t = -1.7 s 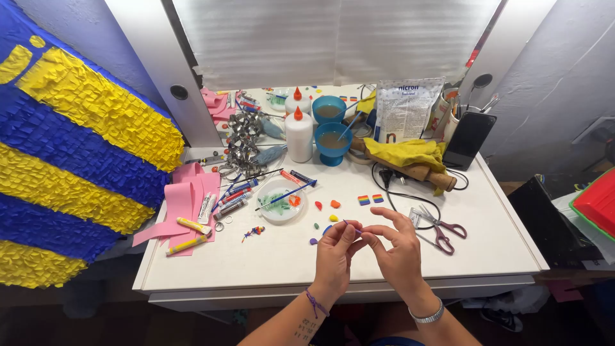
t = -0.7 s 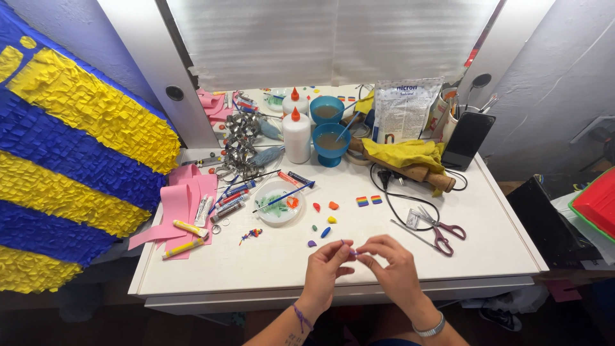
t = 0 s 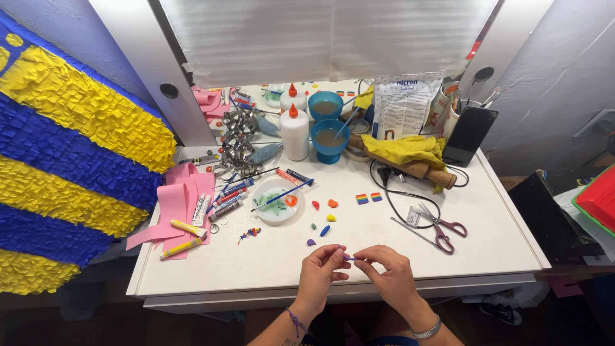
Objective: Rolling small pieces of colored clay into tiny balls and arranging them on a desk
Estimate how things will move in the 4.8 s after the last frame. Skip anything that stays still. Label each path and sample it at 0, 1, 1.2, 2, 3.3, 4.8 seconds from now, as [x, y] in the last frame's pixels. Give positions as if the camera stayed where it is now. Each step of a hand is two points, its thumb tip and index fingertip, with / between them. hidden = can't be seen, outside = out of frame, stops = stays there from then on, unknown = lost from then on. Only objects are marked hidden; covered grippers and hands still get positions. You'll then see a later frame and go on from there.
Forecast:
thin purple clay strip: [353, 259] [349, 263] [352, 264] [356, 259] [359, 269] [326, 235]
left hand: [342, 251]/[345, 249] [350, 253]/[353, 255] [352, 254]/[355, 257] [357, 260]/[360, 258] [359, 266]/[368, 268] [291, 210]/[329, 191]
right hand: [355, 262]/[355, 257] [353, 251]/[348, 246] [353, 253]/[349, 249] [360, 250]/[351, 241] [361, 258]/[360, 259] [333, 238]/[331, 212]

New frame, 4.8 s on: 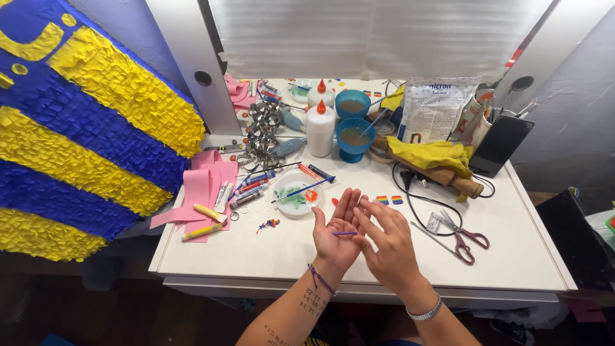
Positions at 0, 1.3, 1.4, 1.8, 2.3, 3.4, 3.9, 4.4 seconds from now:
thin purple clay strip: [344, 234] [347, 242] [347, 243] [351, 239] [345, 246] [353, 244] [351, 237] hidden
left hand: [312, 205]/[351, 190] [300, 211]/[338, 184] [299, 213]/[333, 185] [311, 212]/[359, 197] [297, 214]/[332, 183] [316, 221]/[345, 194] [311, 212]/[354, 188] [338, 233]/[350, 205]
right hand: [354, 236]/[354, 210] [345, 306]/[373, 228] [349, 310]/[375, 229] [384, 277]/[375, 207] [353, 313]/[367, 230] [354, 288]/[364, 211] [429, 238]/[398, 182] [382, 287]/[352, 212]

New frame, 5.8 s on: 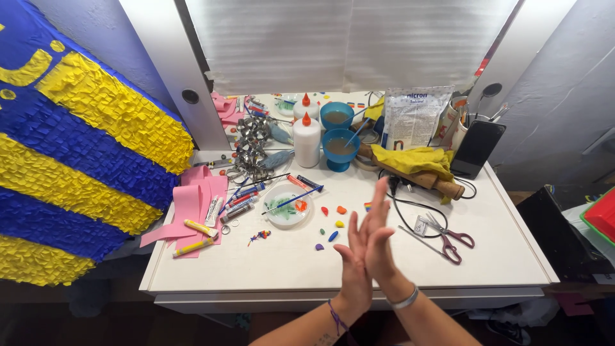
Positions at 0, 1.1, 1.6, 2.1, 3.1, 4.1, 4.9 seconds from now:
left hand: [332, 247]/[354, 212] [316, 226]/[355, 223] [355, 236]/[356, 235] [360, 240]/[365, 234] [358, 241]/[359, 237] [353, 241]/[358, 238] [319, 224]/[358, 213]
right hand: [393, 232]/[383, 180] [367, 248]/[368, 243] [374, 248]/[372, 243] [376, 240]/[377, 229] [367, 241]/[363, 237] [368, 241]/[364, 231] [334, 248]/[328, 236]

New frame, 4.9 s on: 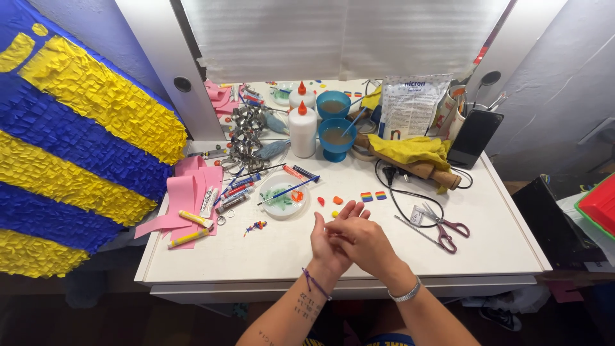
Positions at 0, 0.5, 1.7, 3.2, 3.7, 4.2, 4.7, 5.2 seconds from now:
left hand: [316, 214]/[355, 202] [318, 209]/[346, 191] [325, 228]/[327, 195] [322, 215]/[337, 193] [312, 210]/[347, 196] [311, 203]/[336, 182] [324, 211]/[348, 197] [320, 215]/[343, 198]
right hand: [331, 237]/[324, 225] [356, 206]/[347, 173] [381, 204]/[379, 167] [366, 200]/[372, 171] [352, 189]/[363, 168] [356, 196]/[371, 179] [365, 199]/[382, 173] [354, 202]/[368, 166]

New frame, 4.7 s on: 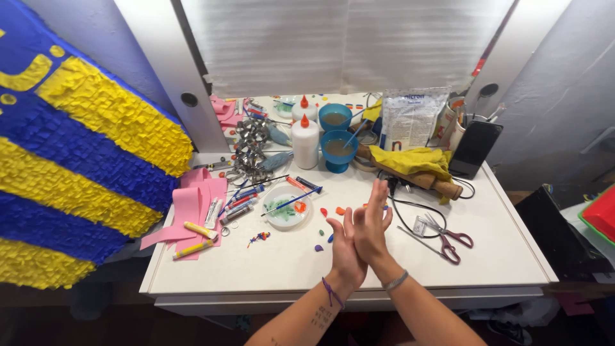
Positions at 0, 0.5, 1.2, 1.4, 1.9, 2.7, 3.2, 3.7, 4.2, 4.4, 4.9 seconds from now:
thin purple clay strip: hidden hidden [351, 235] [351, 232] [365, 237] [362, 232] [356, 241] [353, 240] [355, 240] [354, 242] [350, 259]
left hand: [326, 221]/[350, 207] [323, 225]/[345, 208] [309, 215]/[351, 199] [310, 212]/[350, 197] [356, 239]/[360, 235] [355, 240]/[356, 233] [350, 245]/[353, 239] [347, 249]/[345, 234] [348, 255]/[350, 239] [348, 257]/[350, 240] [342, 265]/[345, 255]
right hand: [366, 209]/[383, 183] [355, 212]/[369, 177] [358, 237]/[366, 226] [355, 243]/[360, 235] [372, 240]/[374, 236] [370, 243]/[373, 234] [362, 250]/[361, 241] [360, 248]/[359, 236] [359, 255]/[361, 240] [361, 254]/[361, 246] [358, 268]/[357, 265]

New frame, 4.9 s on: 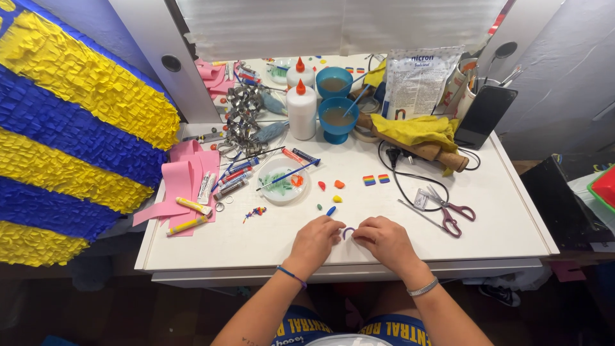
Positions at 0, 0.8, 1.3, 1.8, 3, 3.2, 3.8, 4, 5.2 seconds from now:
thin purple clay strip: [348, 230] [349, 230] [350, 230] [350, 230] [348, 232] [348, 233] [348, 234] [349, 234] [354, 242]

